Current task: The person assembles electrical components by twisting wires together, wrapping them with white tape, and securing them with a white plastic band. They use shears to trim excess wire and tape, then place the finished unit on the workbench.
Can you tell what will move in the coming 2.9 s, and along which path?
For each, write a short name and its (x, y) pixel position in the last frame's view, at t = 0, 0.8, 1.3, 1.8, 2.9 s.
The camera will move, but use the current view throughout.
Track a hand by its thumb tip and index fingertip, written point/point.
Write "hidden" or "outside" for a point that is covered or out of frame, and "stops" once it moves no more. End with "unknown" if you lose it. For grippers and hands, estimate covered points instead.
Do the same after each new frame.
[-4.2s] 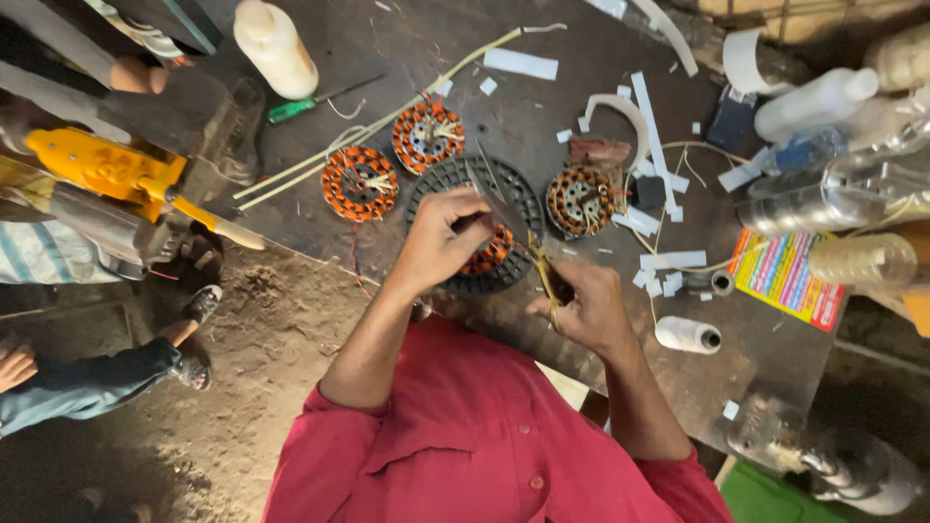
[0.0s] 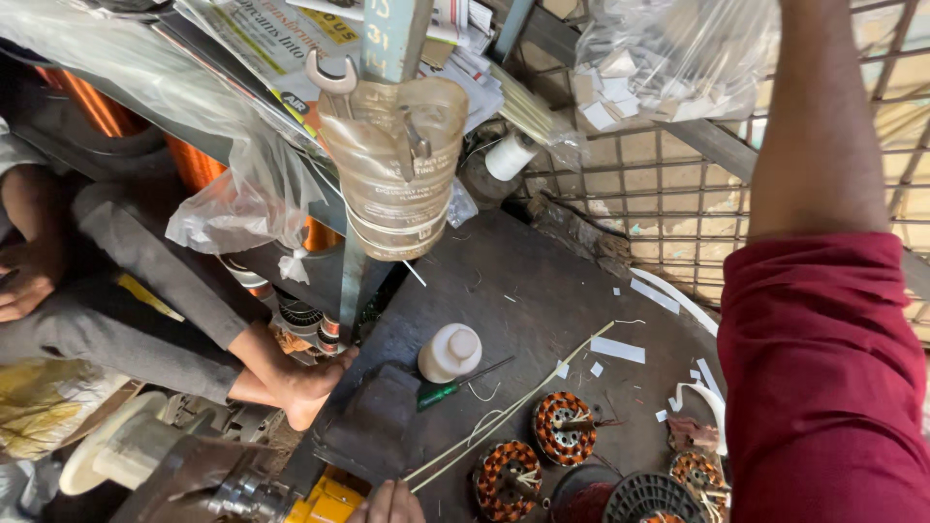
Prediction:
left hand: (403, 471)/(403, 475) (418, 481)/(417, 479) (412, 453)/(417, 453) (415, 442)/(418, 442) outside

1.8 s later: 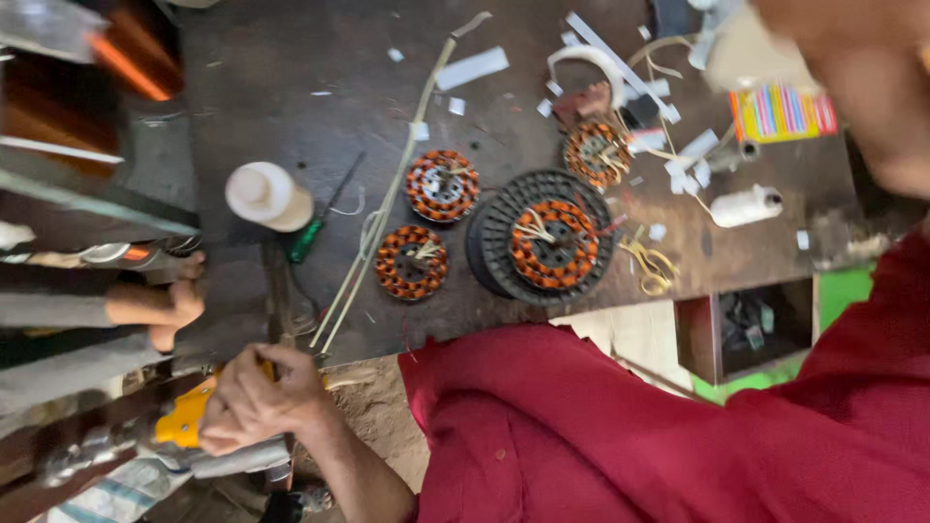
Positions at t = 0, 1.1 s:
left hand: (251, 349)/(257, 347) (716, 425)/(724, 384)
right hand: (859, 131)/(865, 117) outside/(771, 513)

